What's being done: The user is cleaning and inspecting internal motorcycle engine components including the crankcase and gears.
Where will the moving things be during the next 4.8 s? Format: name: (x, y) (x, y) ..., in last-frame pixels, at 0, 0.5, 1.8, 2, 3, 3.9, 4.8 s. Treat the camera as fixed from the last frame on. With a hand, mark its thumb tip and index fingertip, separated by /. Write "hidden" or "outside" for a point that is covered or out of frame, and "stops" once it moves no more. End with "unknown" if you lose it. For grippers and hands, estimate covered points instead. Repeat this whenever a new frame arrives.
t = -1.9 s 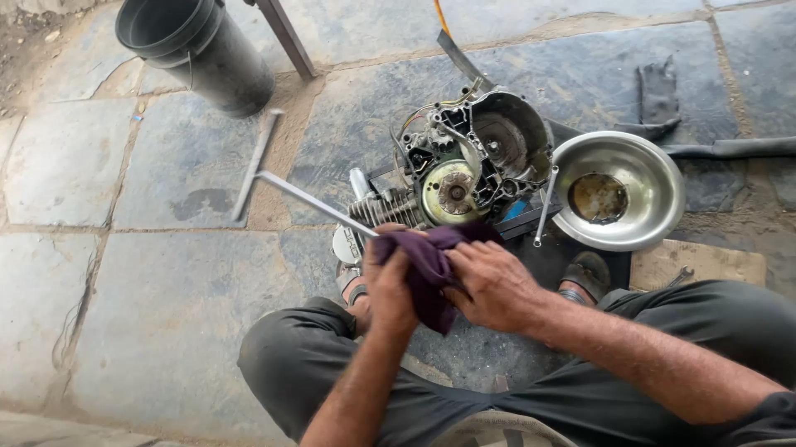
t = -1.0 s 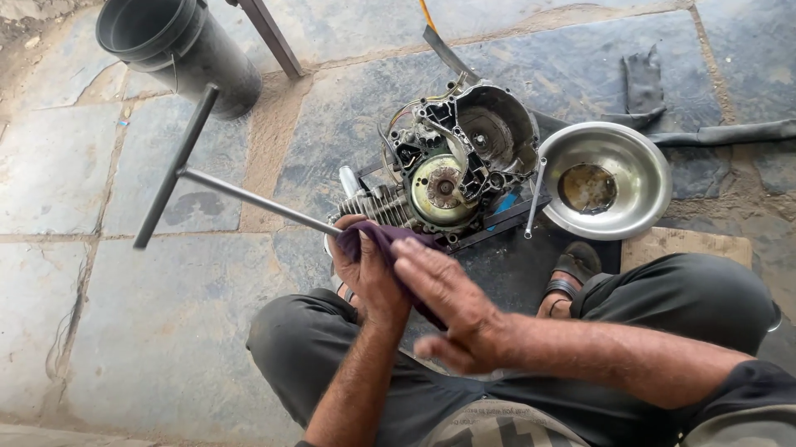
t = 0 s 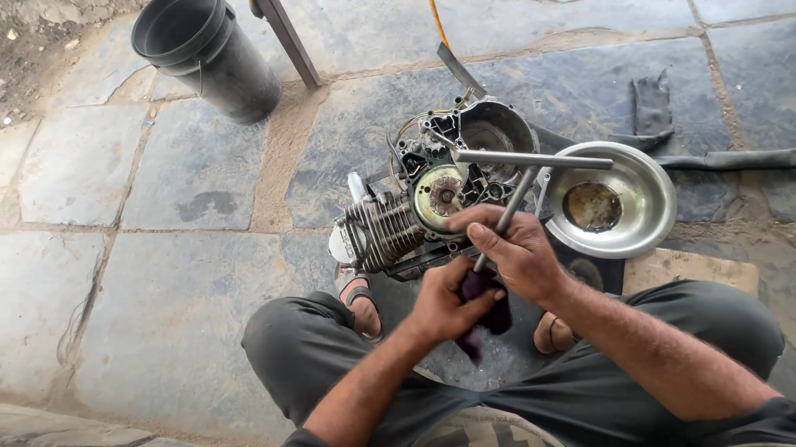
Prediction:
T-handle socket wrench: (512, 205) (664, 166) (485, 306) (516, 300) (553, 298) (533, 295) (405, 223)
purple cloth rag: (483, 308) (482, 308) (455, 289) (444, 306) (460, 326) stops
left hand: (496, 291)/(481, 277) (490, 291)/(491, 271) (495, 332)/(496, 322) (487, 353)/(491, 333) (493, 366)/(497, 353) (496, 365)/(498, 358) (505, 383)/(509, 373)
right hand: (472, 227)/(450, 222) (751, 100)/(685, 120) (450, 336)/(459, 323) (489, 316)/(493, 311) (537, 296)/(536, 292) (528, 306)/(517, 302) (409, 240)/(402, 210)

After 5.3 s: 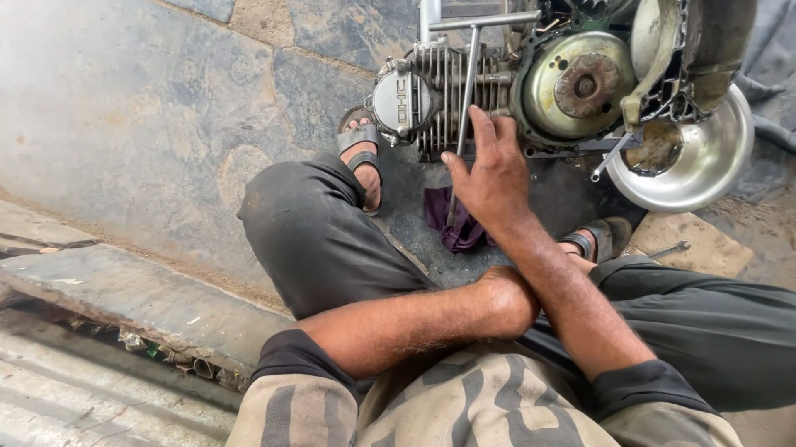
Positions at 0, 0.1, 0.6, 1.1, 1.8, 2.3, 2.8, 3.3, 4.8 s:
T-handle socket wrench: (466, 106) (464, 114) (466, 89) (461, 83) (462, 106) stops
purple cloth rag: (453, 220) (453, 220) (453, 220) (453, 220) (453, 220) (465, 203) (474, 207) (647, 226) (514, 239)
left hand: (517, 325)/(531, 310) (515, 324)/(530, 310) (501, 317)/(521, 309) (500, 325)/(514, 312) (508, 324)/(514, 312) (511, 319)/(507, 311) (525, 290)/(521, 251) (585, 296)/(591, 274) (513, 247)/(508, 242)
right hand: (445, 157)/(477, 108) (444, 166)/(479, 116) (461, 121)/(475, 91) (456, 131)/(467, 100) (465, 149)/(498, 108) (490, 222)/(496, 209) (516, 234)/(507, 231) (782, 197)/(766, 202) (602, 170)/(634, 173)

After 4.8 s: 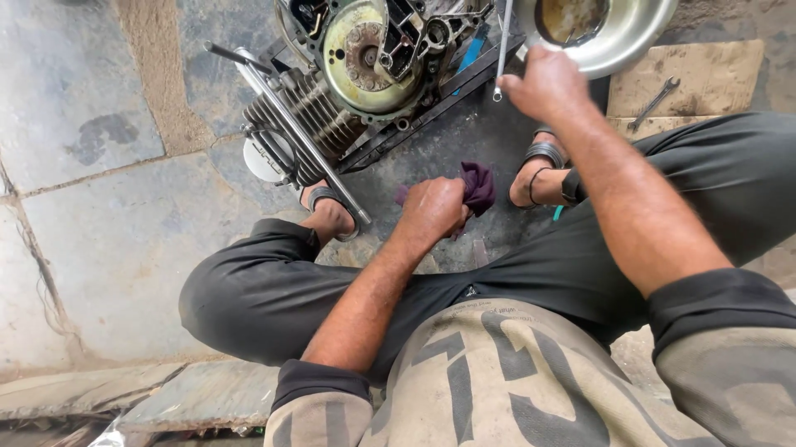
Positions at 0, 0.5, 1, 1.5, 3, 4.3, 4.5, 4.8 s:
purple cloth rag: (473, 189) (483, 171) (475, 180) (510, 81) (427, 151) (411, 147) (424, 142) (452, 157)
metal crankcase cover: (429, 27) (429, 27) (429, 27) (429, 27) (378, 31) (354, 47) (346, 49) (345, 50)
left hand: (459, 204)/(453, 201) (484, 195)/(469, 192) (443, 160)/(431, 157) (376, 61)/(347, 21) (352, 130)/(334, 85) (281, 56)/(305, 64) (270, 61)/(301, 53) (273, 64)/(301, 67)
right hand: (496, 82)/(534, 60) (505, 37)/(529, 48) (470, 146)/(472, 144) outside (436, 66)/(430, 48) (448, 115)/(442, 55) (470, 95)/(468, 38) (546, 48)/(489, 90)

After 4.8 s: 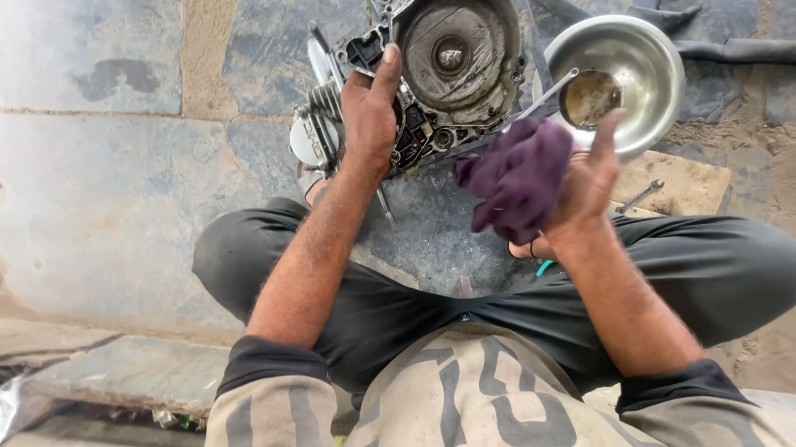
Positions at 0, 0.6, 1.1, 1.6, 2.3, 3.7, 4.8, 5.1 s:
purple cloth rag: (520, 178) (434, 235) (435, 239) (498, 170) (431, 193) (430, 231) (463, 73) (428, 97)
metal crankcase cover: (448, 65) (423, 74) (411, 57) (409, 68) (452, 55) (444, 54) (368, 52) (418, 11)
left hand: (391, 53)/(399, 67) (385, 61)/(395, 63) (386, 51)/(401, 58) (400, 46)/(411, 43) (404, 46)/(412, 56) (361, 40)/(369, 42) (420, 72)/(395, 46) (413, 81)/(394, 42)
right hand: (618, 115)/(566, 132) (453, 218)/(461, 202) (425, 222)/(427, 216) (540, 120)/(539, 115) (428, 196)/(422, 166) (451, 227)/(415, 204) outside (434, 63)/(394, 70)

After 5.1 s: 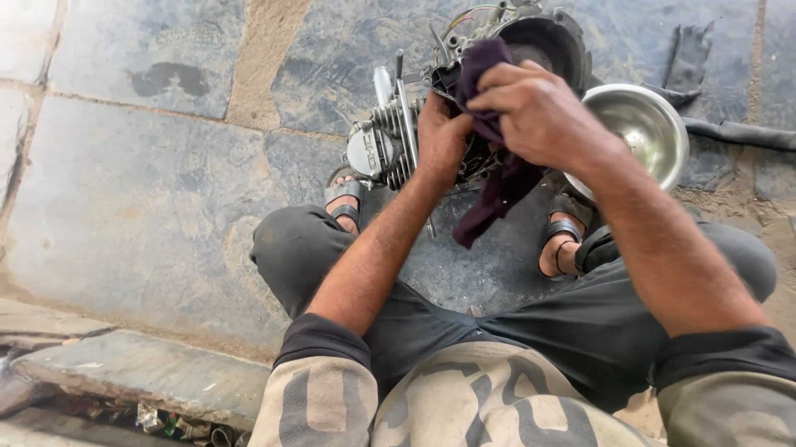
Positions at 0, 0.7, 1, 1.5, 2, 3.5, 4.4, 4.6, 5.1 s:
purple cloth rag: (495, 130) (559, 143) (462, 205) (423, 239) (479, 218) (456, 254) stops
metal crankcase cover: (529, 56) (509, 101) (503, 98) (504, 93) (517, 99) (506, 108) (498, 71) (499, 75) (504, 80)
blue hacksaw blade: (544, 157) (544, 157) (544, 157) (544, 157) hidden hidden hidden hidden (648, 99)
left hand: (479, 117)/(464, 86) (452, 88)/(444, 92) (442, 89)/(431, 84) (441, 79)/(436, 79) (460, 82)/(468, 88) (448, 83)/(457, 90) (445, 74)/(450, 90) (454, 80)/(450, 86) (470, 82)/(454, 74)
right hand: (509, 103)/(473, 104) (550, 158)/(550, 147) (480, 227)/(464, 210) (471, 242)/(457, 238) (531, 190)/(521, 174) (515, 210)/(504, 187) (491, 203)/(491, 200) (482, 214)/(486, 220) (668, 74)/(662, 81)

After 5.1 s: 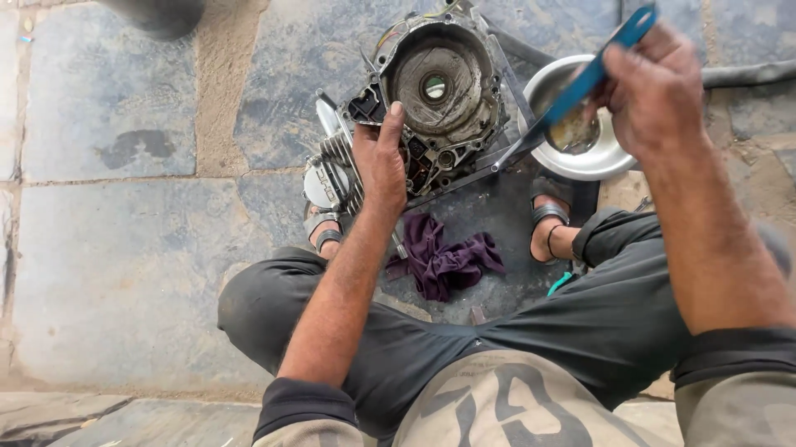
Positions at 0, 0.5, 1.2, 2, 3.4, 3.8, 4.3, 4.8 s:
metal crankcase cover: (433, 97) (442, 105) (454, 104) (460, 115) stops
blue hacksaw blade: (587, 79) (577, 30) (589, 10) (581, 43) (600, 36) (606, 39) (598, 38) (594, 42)
left hand: (396, 109)/(383, 101) (419, 113)/(399, 107) (427, 112)/(411, 113) (424, 111)/(415, 104) (420, 109)/(416, 103) (422, 108)/(417, 104) (422, 107)/(419, 107) (423, 105)/(423, 109)
right hand: (589, 62)/(586, 70) (605, 2)/(608, 1) (545, 54)/(544, 47) (562, 63)/(554, 64) (557, 80)/(552, 85) (558, 89)/(551, 92) (562, 83)/(548, 83) (569, 80)/(552, 84)

